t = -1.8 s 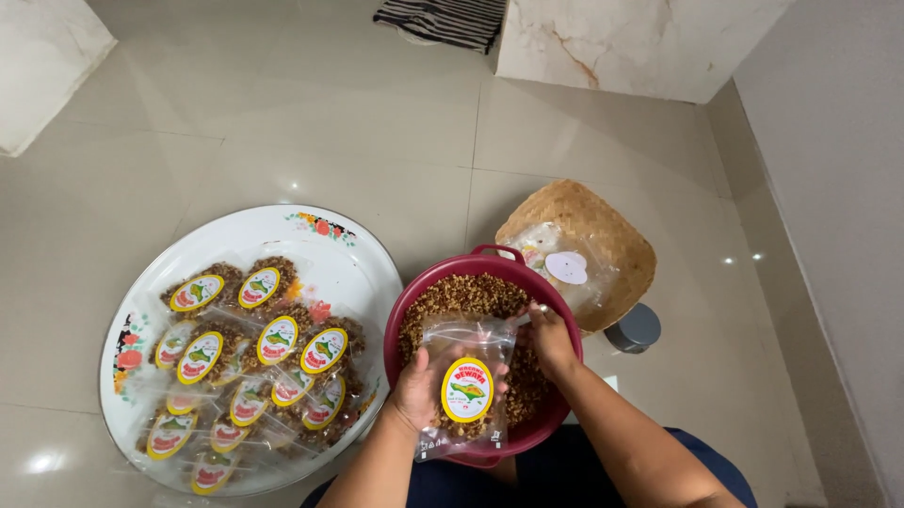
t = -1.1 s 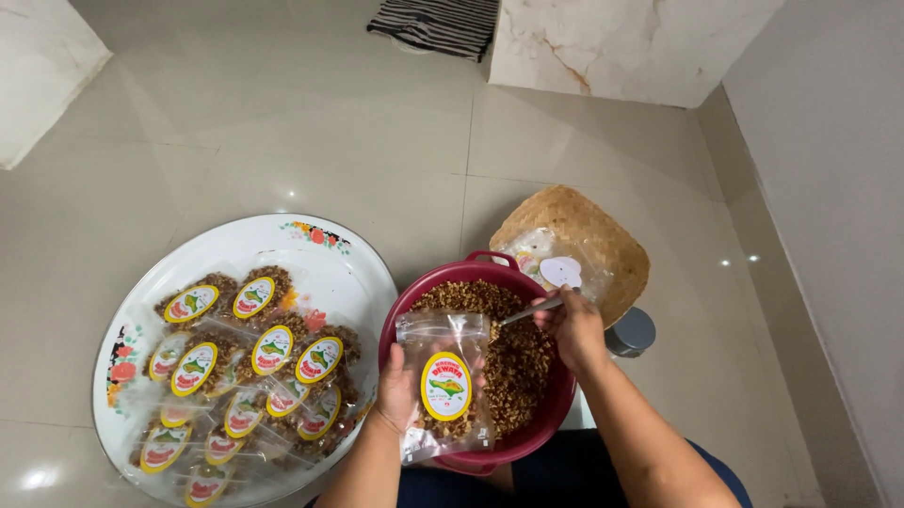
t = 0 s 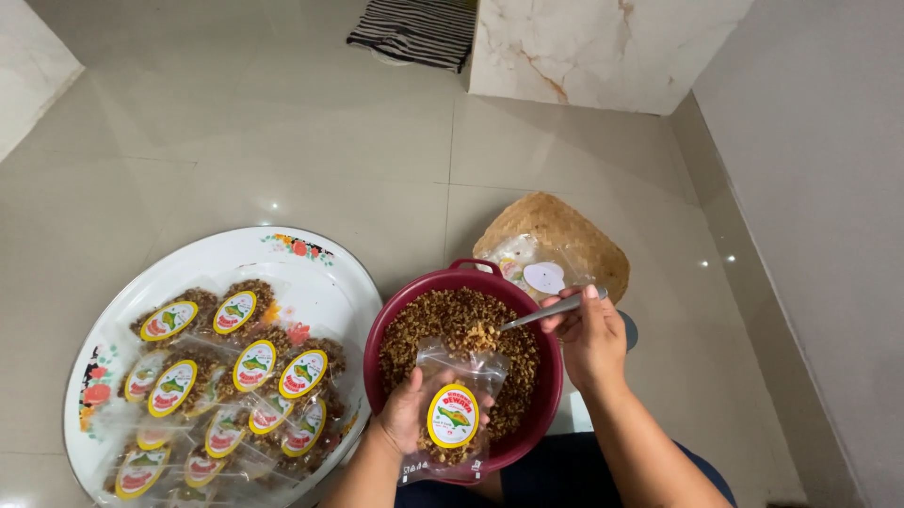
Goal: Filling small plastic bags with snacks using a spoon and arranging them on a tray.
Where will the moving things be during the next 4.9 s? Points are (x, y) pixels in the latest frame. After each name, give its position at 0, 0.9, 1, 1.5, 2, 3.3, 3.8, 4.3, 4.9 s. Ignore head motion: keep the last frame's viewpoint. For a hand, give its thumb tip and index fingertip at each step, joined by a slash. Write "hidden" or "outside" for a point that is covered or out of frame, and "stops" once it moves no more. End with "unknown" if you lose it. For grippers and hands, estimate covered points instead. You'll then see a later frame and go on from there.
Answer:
metal spoon: (531, 317) (529, 311) (520, 317) (498, 332) (511, 319) (505, 344) (542, 351) (525, 380) hidden
clear snack bag with yellow label: (452, 413) (441, 406) (438, 402) (438, 399) (443, 408) (452, 414) (415, 384) (440, 425) (476, 424)
left hand: (415, 374)/(477, 371) (390, 365)/(459, 355) (387, 364)/(451, 354) (387, 360)/(452, 351) (404, 370)/(466, 359) (414, 375)/(478, 365) (365, 368)/(398, 341) (391, 402)/(447, 359) (452, 390)/(479, 375)
right hand: (594, 291)/(569, 294) (586, 293)/(571, 293) (564, 294)/(551, 297) (522, 310)/(509, 319) (561, 290)/(542, 297) (567, 325)/(537, 324) (566, 341)/(560, 337) (526, 373)/(524, 367) (504, 384)/(495, 376)

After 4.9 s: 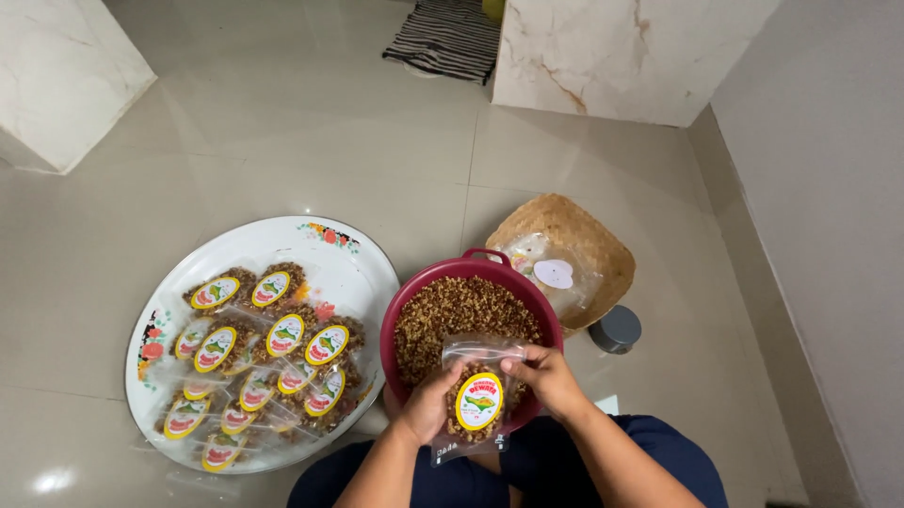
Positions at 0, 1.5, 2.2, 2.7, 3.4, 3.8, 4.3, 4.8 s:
clear snack bag with yellow label: (477, 401) (483, 423) (483, 421) (480, 418) (475, 417) (468, 388) (479, 387) (484, 405)
left hand: (457, 366)/(483, 356) (486, 386)/(481, 378) (478, 381)/(479, 376) (460, 377)/(463, 371) (452, 371)/(452, 370) (430, 349)/(441, 349) (470, 396)/(471, 373) (469, 395)/(478, 384)
right hand: (506, 367)/(498, 360) (483, 386)/(483, 378) (482, 384)/(487, 379) (493, 378)/(497, 374) (496, 373)/(510, 378) (485, 422)/(477, 394) (489, 398)/(482, 390) (490, 387)/(481, 391)

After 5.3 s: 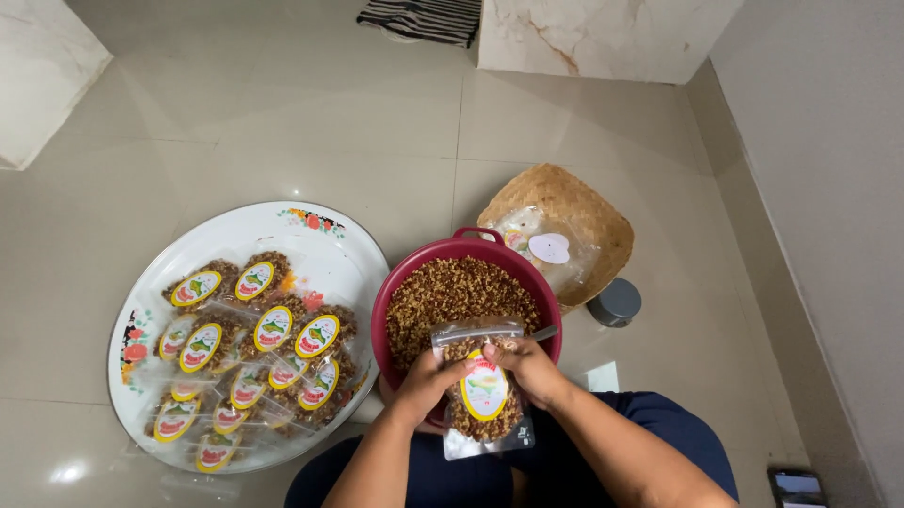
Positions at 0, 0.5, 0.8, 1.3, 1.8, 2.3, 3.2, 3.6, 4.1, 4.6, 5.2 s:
clear snack bag with yellow label: (483, 387) (473, 342) (473, 344) (478, 364) (482, 379) (484, 388) (471, 351) (471, 340) (471, 343) (480, 368) (485, 386)
left hand: (469, 371)/(475, 346) (468, 366)/(467, 352) (471, 384)/(475, 353) (467, 377)/(474, 367) (469, 369)/(476, 361) (465, 365)/(477, 359) (468, 371)/(470, 349) (466, 374)/(469, 355) (470, 385)/(472, 353) (468, 378)/(473, 364) (480, 372)/(479, 362)
right hand: (491, 349)/(483, 353) (484, 373)/(482, 370) (485, 363)/(480, 370) (487, 362)/(479, 360) (488, 354)/(481, 365) (490, 349)/(485, 366) (486, 358)/(480, 368) (487, 361)/(481, 359) (487, 367)/(481, 372) (488, 365)/(482, 369) (481, 361)/(481, 361)

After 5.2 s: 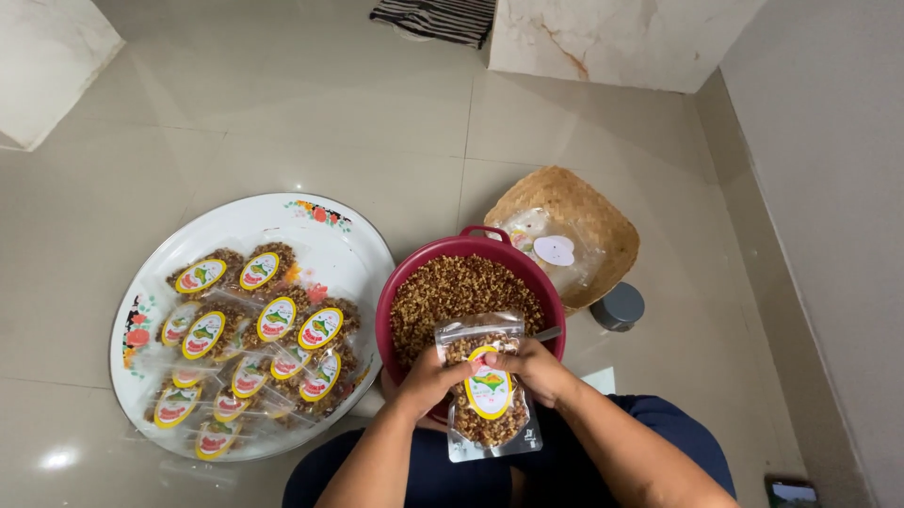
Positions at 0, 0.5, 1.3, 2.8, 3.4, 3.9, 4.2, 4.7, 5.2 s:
clear snack bag with yellow label: (487, 384) (490, 383) (479, 347) (475, 357) (478, 371) (483, 386) (484, 386) (483, 384) (287, 296)
left hand: (484, 370)/(482, 360) (483, 363)/(483, 351) (477, 371)/(471, 343) (482, 361)/(470, 368) (476, 361)/(465, 374) (482, 367)/(474, 354) (474, 349)/(470, 357) (448, 359)/(457, 348) (261, 329)/(209, 304)
right hand: (484, 359)/(483, 359) (486, 349)/(488, 356) (481, 355)/(490, 364) (483, 370)/(482, 362) (486, 359)/(484, 366) (483, 357)/(487, 366) (485, 350)/(486, 364) (498, 383)/(485, 369) (498, 351)/(484, 342)

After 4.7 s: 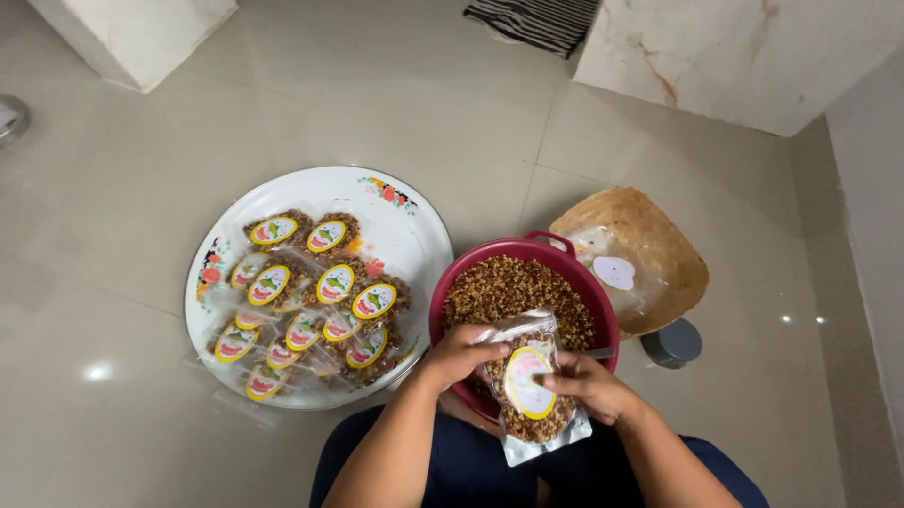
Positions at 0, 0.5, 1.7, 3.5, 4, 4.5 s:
clear snack bag with yellow label: (530, 384) (361, 263) (383, 319) stops
clear snack bag with yellow label: (326, 236) (326, 236) (326, 236) (312, 229) (294, 244) (304, 246)
clear snack bag with yellow label: (374, 301) (374, 301) (377, 300) hidden (334, 333) (334, 333)
left hand: (503, 352)/(511, 343) (335, 288)/(294, 257) (391, 346)/(387, 345) (341, 243)/(324, 225) (345, 278)/(333, 251) (484, 385)/(496, 368)
right hand: (546, 386)/(533, 371) (550, 355)/(535, 344) unknown

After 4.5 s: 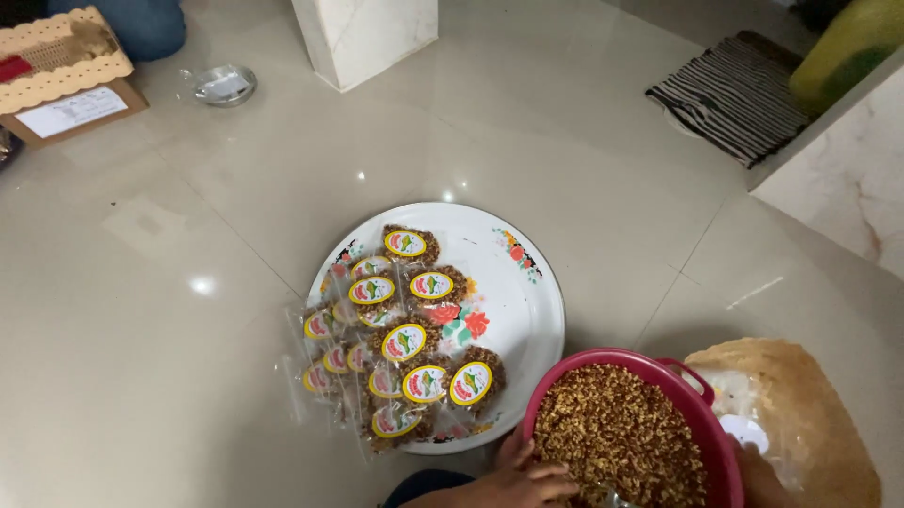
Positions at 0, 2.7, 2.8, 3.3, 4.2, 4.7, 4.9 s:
empty clear labeled plastic bag: hidden (642, 485) (628, 455) (621, 507) outside outside (633, 498)
left hand: outside/(571, 498) (624, 507)/(622, 497) (635, 505)/(640, 448) (626, 469)/(647, 491) outside outside/(661, 493) outside/(651, 469)
right hand: (729, 469)/(754, 444) (635, 506)/(624, 488) (649, 498)/(644, 498) outside outside outside (698, 496)/(679, 480)

